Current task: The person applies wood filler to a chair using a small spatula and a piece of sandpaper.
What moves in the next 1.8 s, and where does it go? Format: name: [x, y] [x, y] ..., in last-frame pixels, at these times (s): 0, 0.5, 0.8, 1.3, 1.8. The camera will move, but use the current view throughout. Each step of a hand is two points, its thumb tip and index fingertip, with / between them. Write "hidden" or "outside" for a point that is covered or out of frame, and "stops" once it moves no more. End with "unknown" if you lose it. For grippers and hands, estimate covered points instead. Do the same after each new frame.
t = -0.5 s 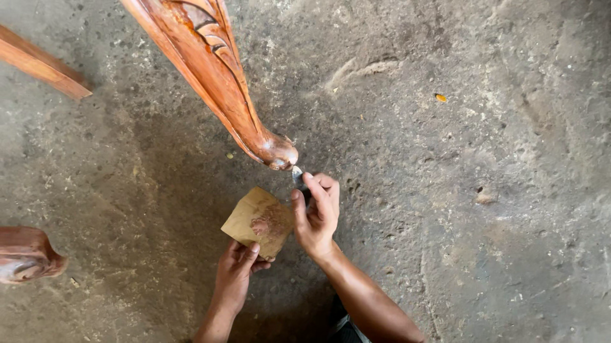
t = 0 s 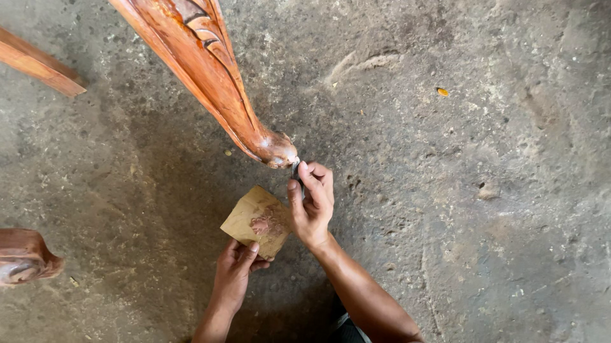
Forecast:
small metal spatula with dark handle: [298, 173] [304, 173] [297, 159] [313, 171] [306, 165]
right hand: [292, 183]/[300, 165] [299, 182]/[305, 164] [298, 177]/[300, 161] [305, 174]/[309, 157] [308, 170]/[302, 160]

